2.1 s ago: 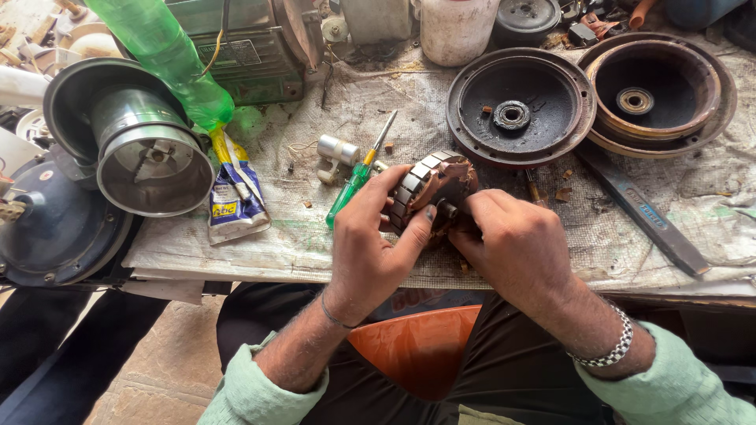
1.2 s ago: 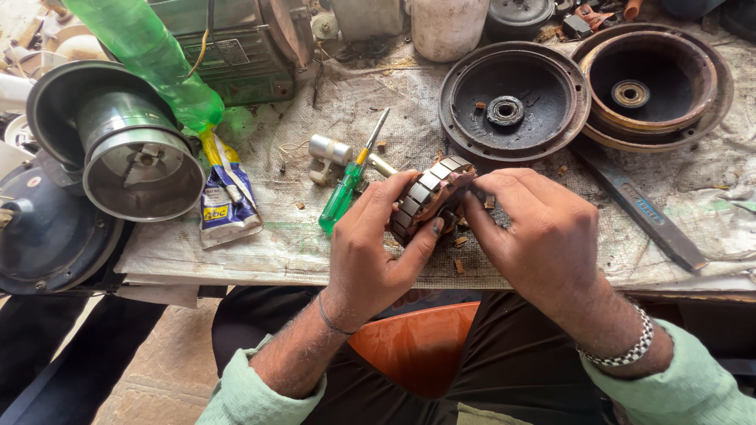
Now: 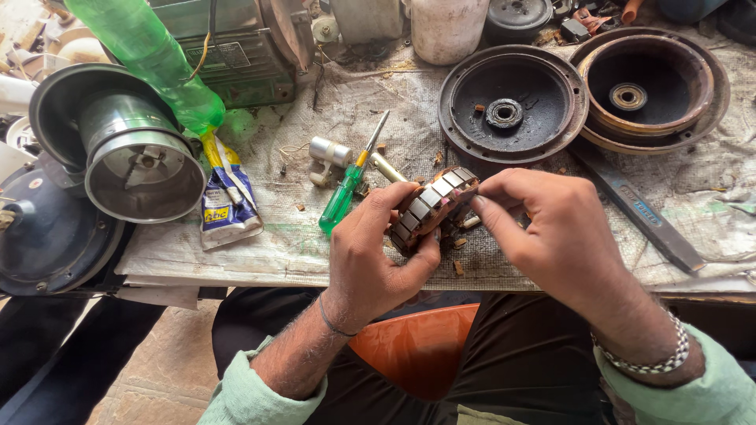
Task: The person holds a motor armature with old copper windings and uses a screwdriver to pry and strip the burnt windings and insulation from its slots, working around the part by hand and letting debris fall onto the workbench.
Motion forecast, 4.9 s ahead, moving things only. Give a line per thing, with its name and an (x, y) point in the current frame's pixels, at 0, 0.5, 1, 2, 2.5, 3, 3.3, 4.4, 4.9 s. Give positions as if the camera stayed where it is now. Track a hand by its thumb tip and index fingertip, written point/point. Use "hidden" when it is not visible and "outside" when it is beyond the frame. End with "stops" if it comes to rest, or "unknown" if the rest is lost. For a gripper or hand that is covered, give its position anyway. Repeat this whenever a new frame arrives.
motor armature with copper windings: (433, 209) (436, 208) (428, 195) (427, 190) (434, 192) (434, 197) (431, 200) (441, 199) (445, 198)
yellow-handled screwdriver: hidden hidden hidden (544, 148) (566, 162) (554, 205) (561, 230) (563, 256) (562, 262)
left hand: (430, 236)/(415, 187) (429, 231)/(417, 176) (402, 202)/(397, 153) (442, 207)/(453, 186) (445, 201)/(443, 186) (448, 210)/(447, 198) (445, 216)/(440, 205) (453, 227)/(458, 211) (457, 227)/(460, 208)
right hand: (482, 207)/(479, 194) (471, 218)/(480, 197) (543, 221)/(530, 204) (559, 178)/(553, 147) (511, 170)/(528, 152) (502, 193)/(488, 171) (501, 219)/(490, 197) (497, 234)/(504, 220) (485, 235)/(498, 226)

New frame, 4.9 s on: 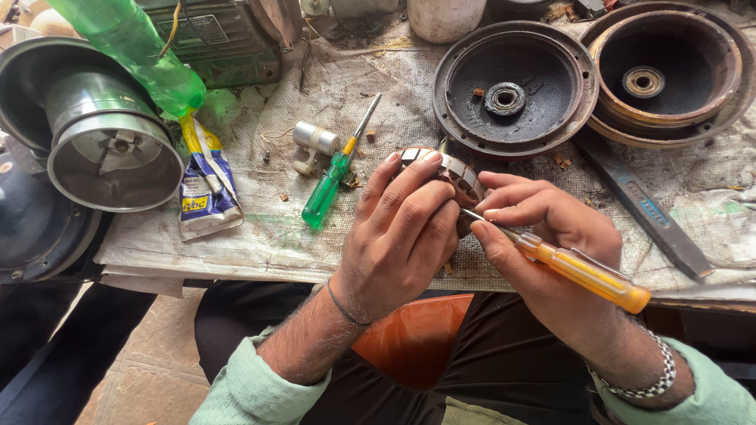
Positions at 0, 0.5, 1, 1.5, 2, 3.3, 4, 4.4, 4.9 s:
yellow-handled screwdriver: (559, 261) (559, 245) (555, 248) (554, 244) (562, 242) (551, 267) (559, 270) stops
left hand: (450, 221)/(454, 201) (446, 214)/(445, 200) (448, 210)/(452, 200) (451, 209)/(453, 199) (443, 214)/(443, 206) (434, 203)/(425, 204) (428, 200)/(404, 175) (433, 211)/(415, 179) (443, 225)/(435, 211)
right hand: (478, 230)/(492, 222) (480, 219)/(480, 216) (478, 220)/(479, 212) (481, 219)/(480, 216) (488, 221)/(483, 216) (475, 239)/(473, 227) (483, 236)/(486, 220) stops

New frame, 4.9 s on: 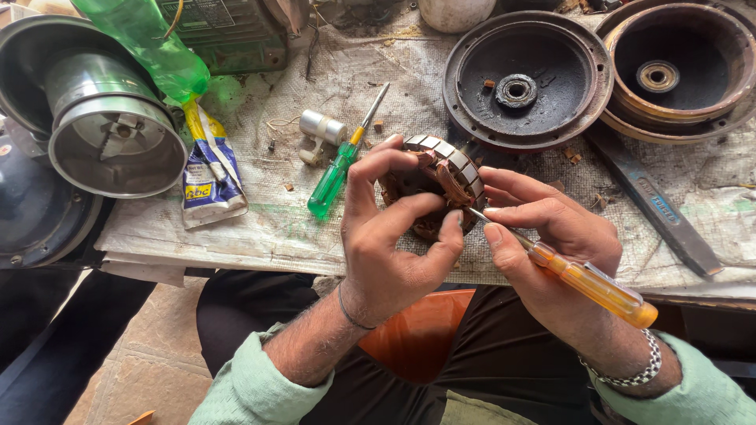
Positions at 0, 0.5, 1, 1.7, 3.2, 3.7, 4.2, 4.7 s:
yellow-handled screwdriver: (565, 266) (560, 267) (561, 267) (556, 269) (555, 268) (554, 268) (550, 270) (549, 273)
left hand: (449, 219)/(441, 204) (451, 217)/(444, 210) (472, 238)/(468, 229) (419, 179)/(403, 178) (464, 235)/(458, 228) (461, 229)/(452, 218) (453, 222)/(449, 208) (461, 224)/(453, 207)
right hand: (487, 230)/(490, 214) (485, 232)/(488, 216) (484, 232)/(486, 213) (482, 233)/(486, 217) (484, 233)/(486, 216) (483, 234)/(486, 215) (476, 238)/(480, 218) (473, 238)/(478, 220)

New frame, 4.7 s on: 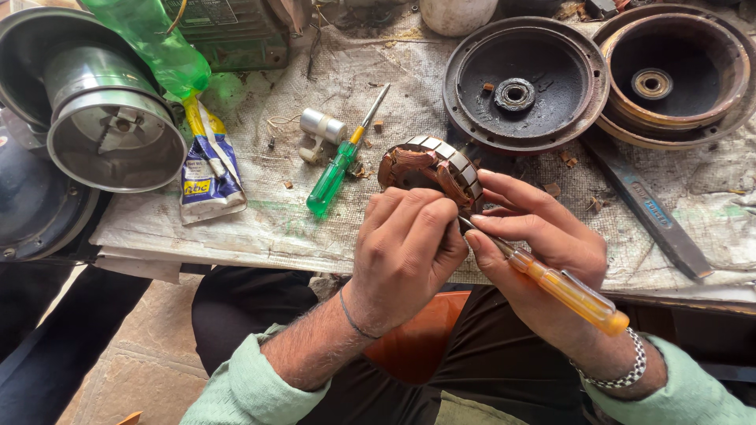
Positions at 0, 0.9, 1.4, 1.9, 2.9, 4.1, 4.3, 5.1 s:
yellow-handled screwdriver: (545, 274) (552, 272) (569, 264) (561, 261) (555, 264) (552, 262) (554, 262) (557, 272)
left hand: (459, 225)/(451, 208) (440, 243)/(464, 215) (445, 233)/(461, 213) (441, 236)/(456, 216) (444, 242)/(457, 228) (452, 249)/(432, 247) (462, 238)/(468, 217) (432, 220)/(457, 132)
right hand: (470, 239)/(475, 221) (474, 236)/(476, 214) (495, 228)/(489, 220) (489, 227)/(484, 223) (484, 230)/(483, 226) (484, 227)/(484, 227) (484, 230)/(481, 227) (482, 237)/(482, 234)

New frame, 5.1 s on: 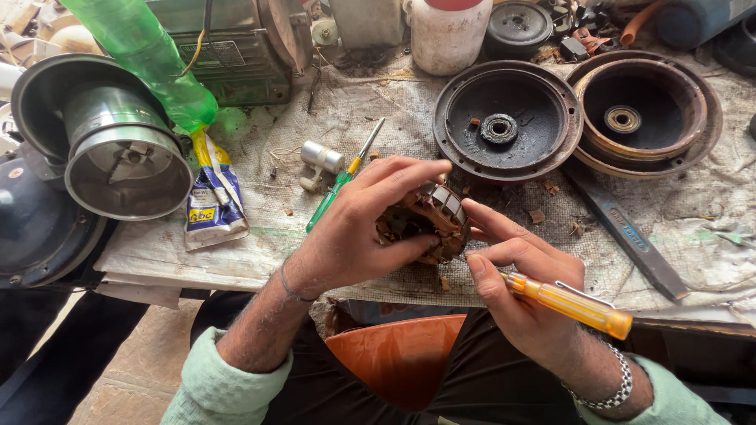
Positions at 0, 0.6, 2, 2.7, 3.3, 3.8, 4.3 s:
motor armature with copper windings: (423, 221) (428, 220) (438, 217) stops
yellow-handled screwdriver: (547, 294) (562, 295) (530, 254) stops
left hand: (426, 245)/(448, 163) (416, 231)/(415, 138) (426, 232)/(433, 165) (420, 230)/(412, 207) (414, 230)/(408, 214) (411, 228)/(404, 216) (418, 232)/(410, 214)
right hand: (474, 260)/(474, 257) (493, 247)/(490, 229) (475, 236)/(496, 208) stops

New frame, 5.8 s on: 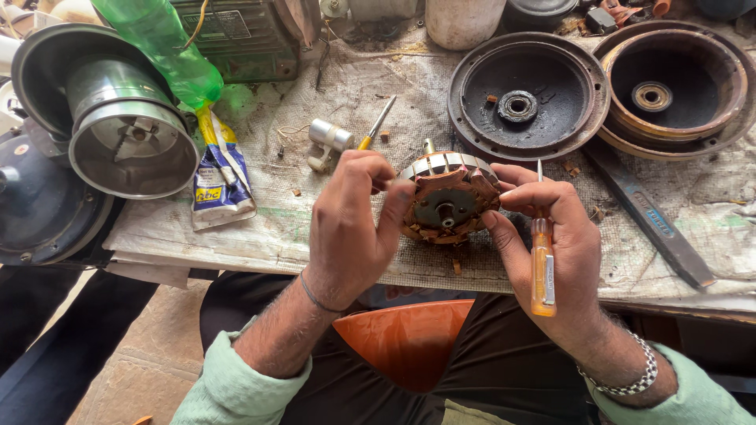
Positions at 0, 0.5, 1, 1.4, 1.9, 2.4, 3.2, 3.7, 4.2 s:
motor armature with copper windings: (448, 198) (453, 199) (456, 204) (456, 203) (456, 205) (454, 202) (453, 213) (456, 219) (458, 217)
yellow-handled screwdriver: (542, 242) (544, 240) (551, 242) (550, 241) (549, 243) (538, 244) (556, 256) (535, 263) (544, 262)
left hand: (411, 182)/(388, 173) (403, 205)/(414, 155) (401, 219)/(422, 164) (423, 222)/(426, 161) (438, 229)/(428, 178) (436, 234)/(442, 196) (464, 264)/(428, 201) (469, 279)/(463, 178) (470, 281)/(427, 146)
right hand: (488, 219)/(508, 196) (487, 218)/(515, 195) (496, 216)/(521, 197) (497, 216)/(520, 197) (490, 223)/(523, 199) (488, 223)/(524, 208) (521, 217)/(537, 211) (499, 237)/(514, 231) (511, 236)/(530, 228)

